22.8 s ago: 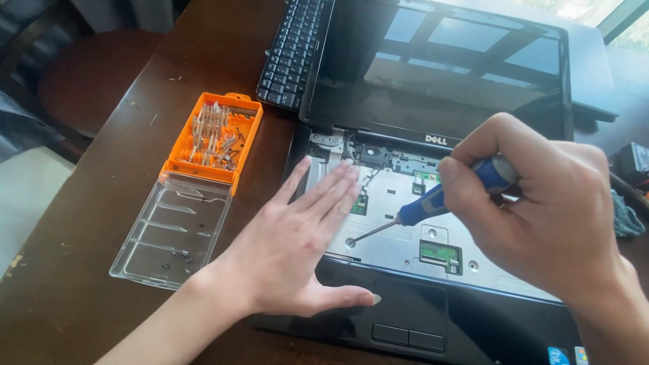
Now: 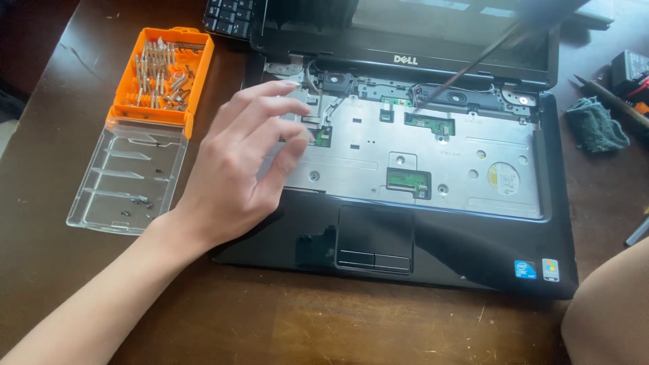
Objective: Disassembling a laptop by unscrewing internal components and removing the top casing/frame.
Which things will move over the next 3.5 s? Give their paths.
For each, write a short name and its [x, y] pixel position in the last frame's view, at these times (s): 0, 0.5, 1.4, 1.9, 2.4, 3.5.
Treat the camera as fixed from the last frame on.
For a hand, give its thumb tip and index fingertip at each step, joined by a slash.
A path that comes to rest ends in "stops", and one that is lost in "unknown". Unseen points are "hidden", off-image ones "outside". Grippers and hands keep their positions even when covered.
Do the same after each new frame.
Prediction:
blue and grey screwdriver: hidden hidden [343, 121] [348, 119] [356, 114] [472, 66]
left hand: [306, 147]/[308, 139] [204, 145]/[329, 156] [190, 154]/[328, 170] [189, 155]/[326, 167] [196, 158]/[328, 166] [262, 130]/[269, 139]

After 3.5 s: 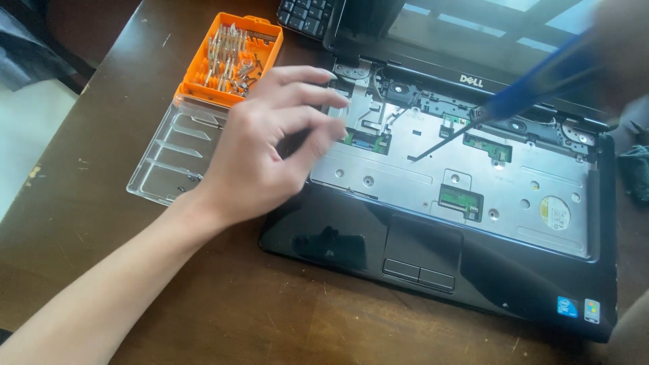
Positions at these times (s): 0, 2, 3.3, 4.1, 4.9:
blue and grey screwdriver: [522, 94] [608, 140] outside outside [611, 94]
left hand: [343, 129]/[343, 138] [266, 200]/[264, 125] [374, 210]/[370, 127] [374, 207]/[372, 126] [373, 204]/[371, 129]
right hand: [452, 65]/[460, 70] outside outside outside outside

